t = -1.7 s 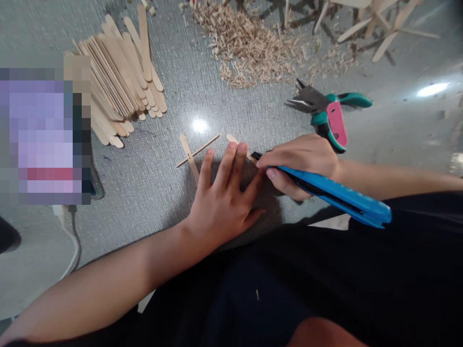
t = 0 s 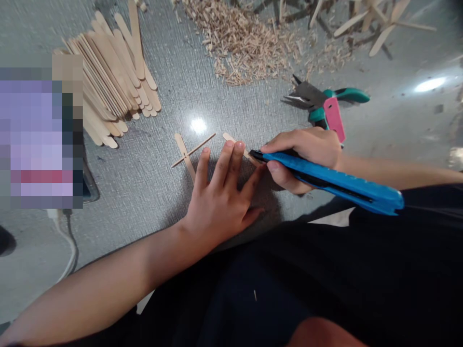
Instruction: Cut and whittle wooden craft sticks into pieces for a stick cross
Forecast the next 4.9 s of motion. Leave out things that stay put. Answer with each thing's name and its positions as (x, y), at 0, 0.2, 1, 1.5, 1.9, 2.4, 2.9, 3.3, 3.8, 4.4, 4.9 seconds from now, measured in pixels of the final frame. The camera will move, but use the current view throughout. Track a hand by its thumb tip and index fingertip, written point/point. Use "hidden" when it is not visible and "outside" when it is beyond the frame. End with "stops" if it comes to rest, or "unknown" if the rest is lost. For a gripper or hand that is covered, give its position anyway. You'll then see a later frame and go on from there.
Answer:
blue utility knife: (329, 179) (329, 179) (326, 190) (327, 188) (317, 188) (325, 183) (330, 180) (328, 178) (326, 179) (326, 179) (329, 177)
right hand: (270, 163)/(262, 157) (270, 162)/(260, 158) (268, 169)/(260, 164) (262, 166)/(264, 167) (264, 167)/(269, 172) (259, 174)/(262, 166) (265, 171)/(270, 167) (265, 165)/(266, 162) (263, 169)/(269, 166) (263, 169)/(269, 166) (266, 164)/(272, 165)

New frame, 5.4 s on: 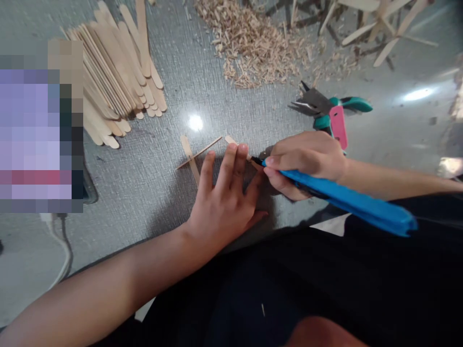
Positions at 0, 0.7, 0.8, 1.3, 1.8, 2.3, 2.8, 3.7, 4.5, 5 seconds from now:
blue utility knife: (336, 194) (344, 197) (338, 192) (337, 188) (333, 187) (333, 194) (332, 190) (357, 184) (347, 192) (349, 191)
right hand: (266, 170)/(274, 176) (274, 175)/(289, 172) (275, 177)/(284, 176) (267, 176)/(278, 175) (262, 177)/(273, 169) (271, 171)/(279, 180) (263, 176)/(270, 172) (273, 178)/(297, 170) (275, 175)/(288, 178) unknown

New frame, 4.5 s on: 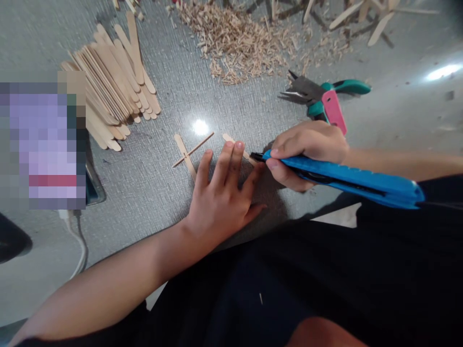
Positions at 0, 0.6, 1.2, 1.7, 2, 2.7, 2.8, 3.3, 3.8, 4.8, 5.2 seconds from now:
blue utility knife: (340, 176) (342, 176) (344, 175) (343, 159) (342, 156) (332, 160) (332, 161) (331, 160) (333, 159) (339, 161) (342, 162)
left hand: (261, 201)/(259, 162) (259, 200)/(261, 161) (259, 200)/(260, 161) (258, 194)/(248, 162) (251, 186)/(247, 159) (254, 190)/(246, 165) stops

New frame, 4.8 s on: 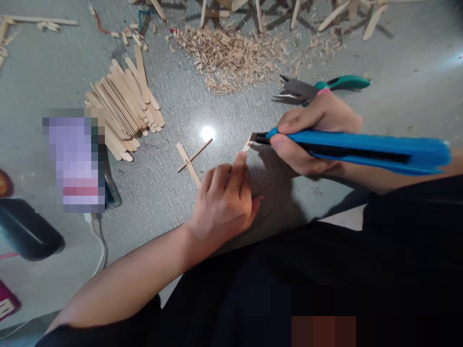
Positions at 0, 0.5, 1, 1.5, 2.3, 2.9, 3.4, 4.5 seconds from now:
blue utility knife: (332, 159) (335, 159) (333, 160) (325, 170) (346, 169) (328, 171) (328, 171) (339, 170)

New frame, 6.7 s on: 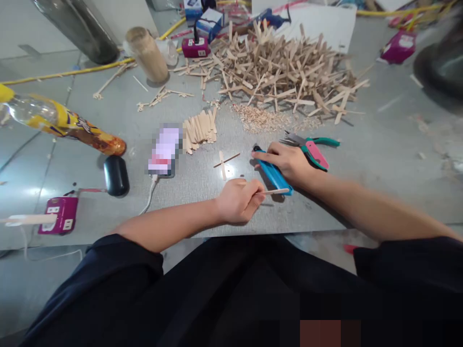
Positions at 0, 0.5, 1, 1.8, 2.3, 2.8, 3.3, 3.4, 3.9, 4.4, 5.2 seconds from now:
blue utility knife: (273, 172) (259, 163) (260, 143) stops
wooden craft stick: (271, 193) (267, 186) (259, 179) (265, 181) (265, 182) (266, 183) (267, 183) (267, 183) (267, 184) (262, 169) (240, 157)
small pink-handled knife: (316, 153) (316, 153) (317, 156) (282, 122) (280, 129) (270, 128) (272, 119) (269, 121) (266, 119) (269, 125) (269, 125)
green-handled pliers: (305, 144) (305, 144) (305, 144) (305, 144) (305, 144) (305, 144) (305, 144) (305, 144) (305, 144) (306, 143) (283, 148)
left hand: (264, 195)/(260, 197) (262, 188)/(258, 192) (261, 181)/(256, 186) (264, 185)/(259, 190) (264, 185)/(259, 190) (264, 187)/(259, 191) (265, 188)/(259, 192) (265, 188)/(259, 192) (265, 187)/(259, 192) (257, 175)/(254, 181) (241, 159)/(237, 168)
right hand: (261, 162)/(253, 156) (257, 162)/(245, 147) (307, 144)/(320, 143) (291, 121)/(283, 125) (288, 127)/(282, 132) (271, 128)/(269, 131) (273, 118)/(274, 121) (269, 120)/(271, 123) (272, 116)/(269, 119) (302, 140)/(304, 134) (277, 156)/(281, 145)

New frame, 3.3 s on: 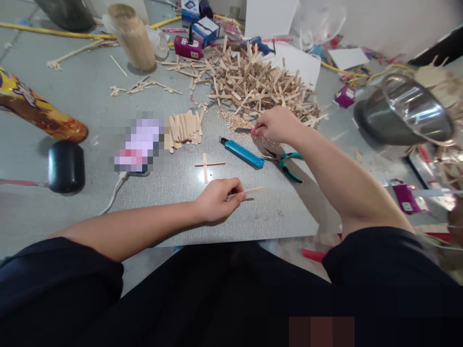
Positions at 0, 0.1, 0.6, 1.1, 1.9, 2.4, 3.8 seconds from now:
wooden craft stick: (247, 191) (247, 191) (247, 191) (244, 177) (224, 163) (231, 166) (234, 170)
green-handled pliers: (280, 160) (280, 160) (280, 160) (281, 158) (264, 160) (259, 177) (261, 181)
left hand: (245, 195)/(238, 199) (245, 195)/(238, 199) (245, 195)/(239, 199) (239, 182)/(235, 188) (226, 164)/(220, 173) (230, 173)/(233, 179) (236, 173)/(237, 184)
right hand: (255, 131)/(256, 134) (252, 133)/(253, 136) (255, 130)/(252, 131) (278, 155)/(280, 149) (258, 166)/(261, 156) (251, 185)/(250, 178) (256, 191)/(257, 191)

